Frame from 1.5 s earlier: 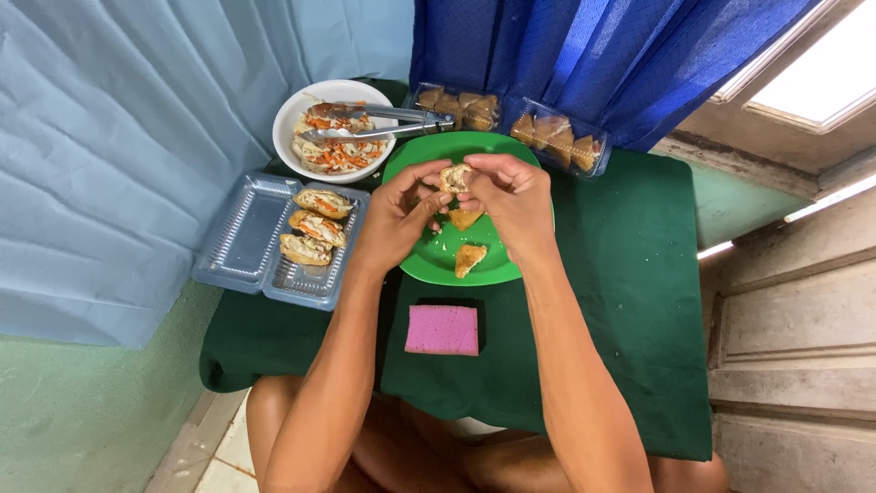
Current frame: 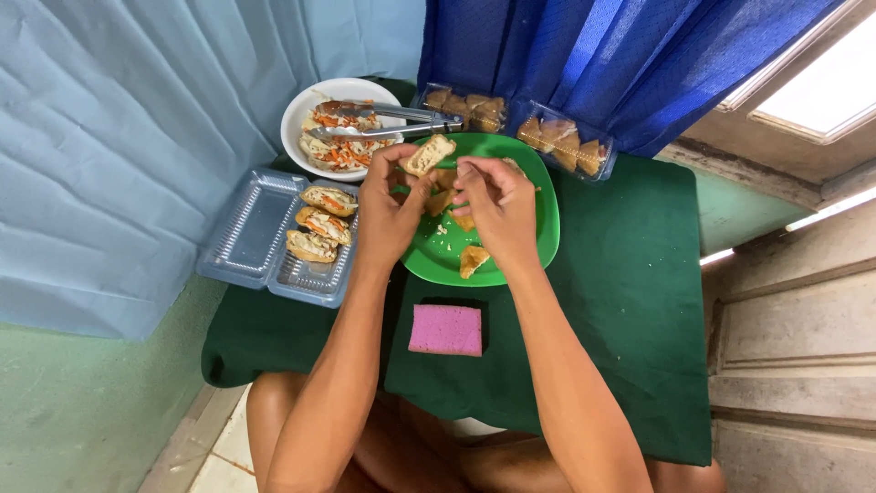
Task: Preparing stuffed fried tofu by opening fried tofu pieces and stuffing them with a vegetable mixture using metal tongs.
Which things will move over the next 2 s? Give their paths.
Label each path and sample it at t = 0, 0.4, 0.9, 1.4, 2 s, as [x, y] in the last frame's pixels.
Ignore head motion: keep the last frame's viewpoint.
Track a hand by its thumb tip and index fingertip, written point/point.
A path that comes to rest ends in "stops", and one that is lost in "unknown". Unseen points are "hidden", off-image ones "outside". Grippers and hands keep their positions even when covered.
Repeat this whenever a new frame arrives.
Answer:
opened fried tofu piece: [428, 155] [415, 149] [412, 147] [427, 165] [427, 166]
left hand: [433, 174]/[417, 149] [421, 168]/[401, 147] [415, 166]/[400, 140] [429, 187]/[418, 156] [434, 181]/[427, 145]
right hand: [462, 170]/[459, 162] [462, 165]/[449, 153] [449, 144]/[449, 122] [436, 161]/[436, 151] [448, 163]/[444, 153]

